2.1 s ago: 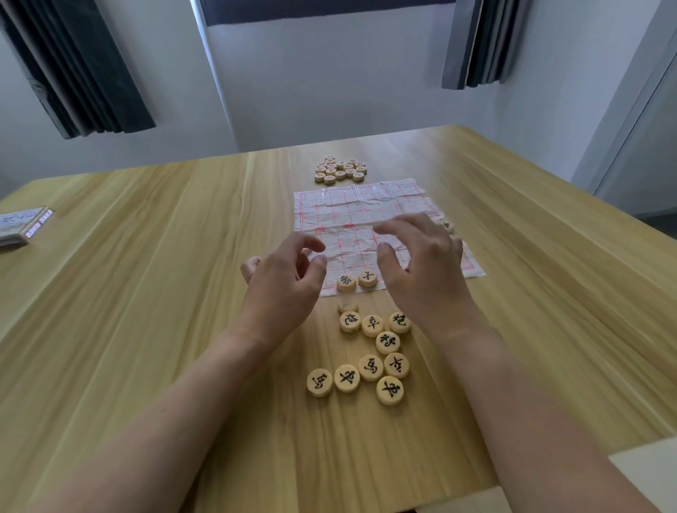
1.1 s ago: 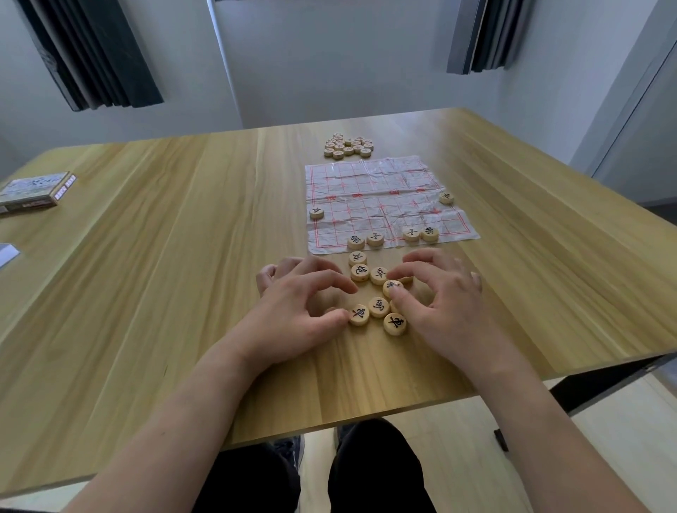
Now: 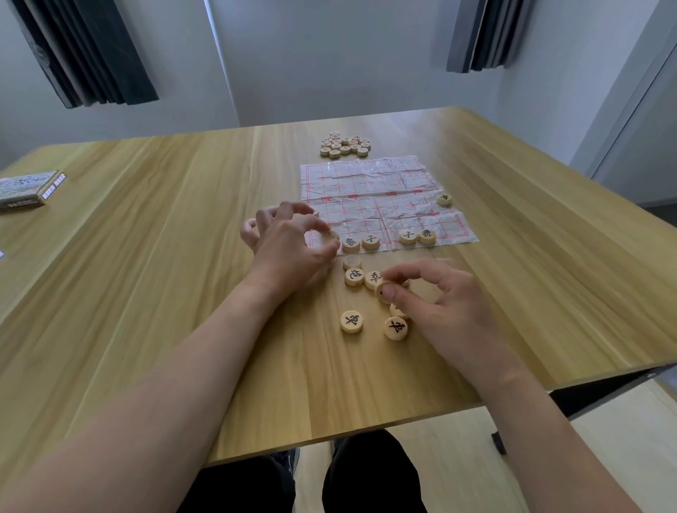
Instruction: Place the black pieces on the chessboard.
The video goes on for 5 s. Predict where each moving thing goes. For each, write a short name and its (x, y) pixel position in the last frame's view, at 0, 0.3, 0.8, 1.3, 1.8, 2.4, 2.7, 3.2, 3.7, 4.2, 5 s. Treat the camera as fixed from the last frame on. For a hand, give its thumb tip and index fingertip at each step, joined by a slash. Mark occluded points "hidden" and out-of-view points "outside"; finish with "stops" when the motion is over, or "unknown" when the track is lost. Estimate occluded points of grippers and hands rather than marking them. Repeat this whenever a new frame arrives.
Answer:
black horse chess piece: (385, 292) (406, 259) (448, 225) (446, 235) stops
black chariot chess piece: (351, 322) (351, 322) (351, 322) (351, 322) (351, 322) (352, 324) (337, 284) (308, 260) stops
left hand: (341, 239)/(330, 232) (343, 242)/(331, 231) (328, 232)/(322, 220) (327, 232)/(323, 222) (360, 282)/(363, 266) (350, 334)/(361, 314) (349, 294)/(338, 281) (319, 266)/(309, 257) (319, 263)/(308, 254) stops
right hand: (380, 289)/(380, 275) (404, 251)/(405, 242) (452, 211)/(451, 214) (455, 217)/(448, 218) (401, 265)/(397, 253) (411, 267)/(404, 257) (408, 265)/(401, 258) (353, 241)/(371, 243) (368, 233)/(377, 242) (386, 258)/(391, 261) (383, 294)/(404, 297)

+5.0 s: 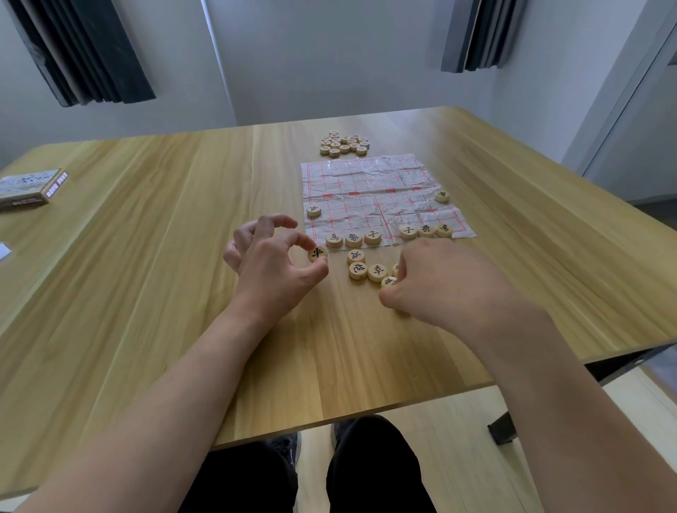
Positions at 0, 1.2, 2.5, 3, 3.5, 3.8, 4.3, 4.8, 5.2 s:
black soldier chess piece: (355, 257) hidden (357, 258) (343, 259) (335, 241) (335, 203) (345, 203) stops
black soldier chess piece: (377, 273) (377, 273) (377, 273) (377, 273) (378, 253) (390, 193) (412, 178) (408, 198) (412, 200)
left hand: (327, 256)/(316, 250) (365, 220)/(371, 199) (350, 261)/(361, 248) (339, 259)/(350, 251) (345, 245)/(339, 237) (343, 202)/(337, 197) (355, 198)/(346, 190) (346, 187)/(349, 178) (346, 184)/(349, 178)
right hand: (386, 284)/(406, 287) (457, 218)/(469, 205) (399, 253)/(395, 245) (378, 261)/(379, 250) (371, 251)/(379, 245) (386, 186)/(384, 181) (409, 177)/(410, 174) (412, 189)/(413, 187) (430, 161)/(430, 165)

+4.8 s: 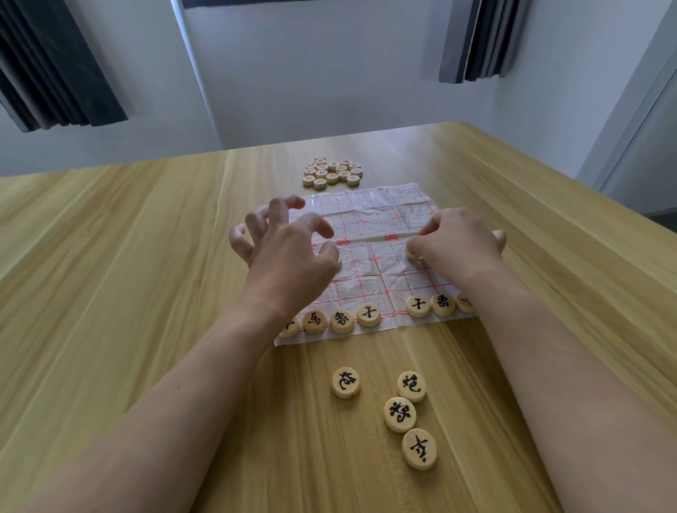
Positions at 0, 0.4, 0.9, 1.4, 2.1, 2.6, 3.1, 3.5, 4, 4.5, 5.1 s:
black cannon chess piece: (346, 382) (346, 382) (346, 382) (346, 382) (338, 377) (300, 284) (314, 280) hidden hidden hidden (312, 285)
black cannon chess piece: (411, 386) (411, 386) (411, 386) (411, 386) (412, 381) (415, 377) (417, 365) (457, 265) (447, 260) stops
black general chess piece: (400, 414) (400, 414) (400, 414) (400, 414) (400, 414) (400, 414) (400, 414) (400, 414) (400, 414) (400, 414) (384, 409)
left hand: (330, 244)/(334, 229) (329, 241)/(334, 231) (338, 325)/(348, 312) (354, 406)/(347, 355) (349, 383)/(331, 369) (308, 285)/(288, 280) (322, 280)/(298, 280) (327, 263)/(331, 250) (360, 254)/(368, 240) (356, 315)/(367, 305) (400, 432)/(391, 399)
right hand: (419, 239)/(420, 236) (443, 205)/(442, 209) (407, 283)/(403, 274) (427, 361)/(406, 349) (415, 365)/(396, 348) (406, 372)/(398, 344) (412, 360)/(397, 329) (457, 259)/(465, 216) (454, 252)/(450, 225) (452, 280)/(446, 246) (418, 446)/(417, 419)

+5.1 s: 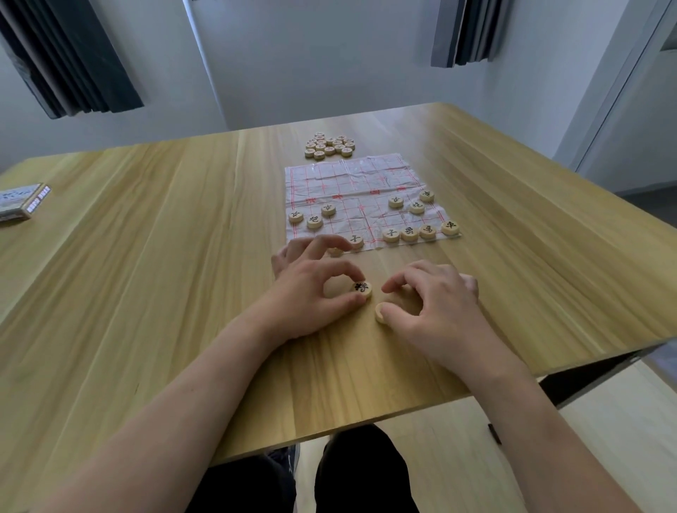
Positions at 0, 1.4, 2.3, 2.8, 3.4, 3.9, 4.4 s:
black general chess piece: (362, 289) (374, 238) stops
black soldier chess piece: (382, 312) (395, 268) (365, 207) stops
left hand: (369, 294)/(366, 282) (356, 224)/(358, 209) (309, 203)/(321, 190) (318, 194)/(317, 186) (247, 233)/(244, 218) (261, 193)/(256, 178) (261, 102)/(259, 102)
right hand: (381, 301)/(382, 291) (385, 268)/(391, 257) (360, 201)/(370, 196) (355, 191)/(363, 168) (323, 245)/(331, 214) (322, 180)/(329, 161) (363, 109)/(370, 105)

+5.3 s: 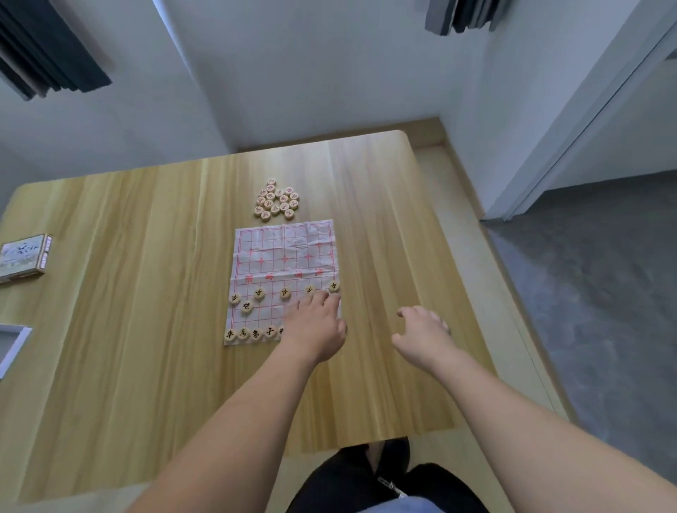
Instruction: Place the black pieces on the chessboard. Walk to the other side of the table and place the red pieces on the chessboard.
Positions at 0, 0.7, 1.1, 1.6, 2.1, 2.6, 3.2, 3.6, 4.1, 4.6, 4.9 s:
left hand: (341, 314)/(336, 293) (486, 288)/(467, 275) (499, 255)/(476, 245) (469, 156)/(454, 160) (434, 99)/(421, 105) (407, 50)/(396, 59) (333, 30)/(325, 40) (285, 51)/(278, 65) (265, 92)/(260, 108) (273, 147)/(268, 163) (286, 178)/(284, 190)
right hand: (399, 335)/(400, 313) (550, 287)/(530, 266) (571, 246)/(547, 230) (524, 149)/(507, 144) (480, 88)/(466, 89) (440, 36)/(428, 40) (359, 8)/(349, 15) (302, 24)/(291, 33) (260, 67)/(247, 80) (256, 126)/(247, 143) (250, 158)/(242, 175)

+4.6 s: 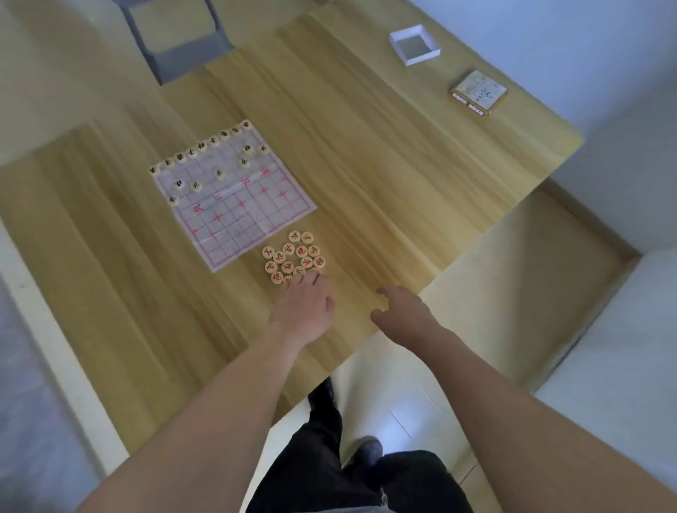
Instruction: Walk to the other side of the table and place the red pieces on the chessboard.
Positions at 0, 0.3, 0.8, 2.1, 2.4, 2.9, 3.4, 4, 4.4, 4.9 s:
red horse chess piece: (307, 238) (307, 238) (307, 238) (307, 233) (297, 231) (305, 239) (313, 237) (265, 224) (252, 225) (256, 222)
red horse chess piece: hidden (297, 271) (297, 271) (297, 271) (297, 271) (297, 271) (298, 270) (232, 250) (229, 253) (226, 254)
left hand: (328, 294)/(328, 278) (287, 269)/(285, 257) (282, 230)/(280, 224) (259, 251)/(259, 246) (261, 261)/(260, 259) (289, 275)/(284, 267) (297, 282)/(295, 269) (239, 248)/(228, 258) (234, 253)/(225, 252) (234, 246)/(216, 257)
right hand: (376, 310)/(379, 288) (346, 260)/(346, 243) (316, 228)/(316, 219) (302, 231)/(303, 228) (298, 228)/(287, 225) (308, 235)/(298, 232) (316, 231)/(305, 229) (267, 219)/(259, 219) (252, 219)/(243, 219) (258, 217)/(249, 218)

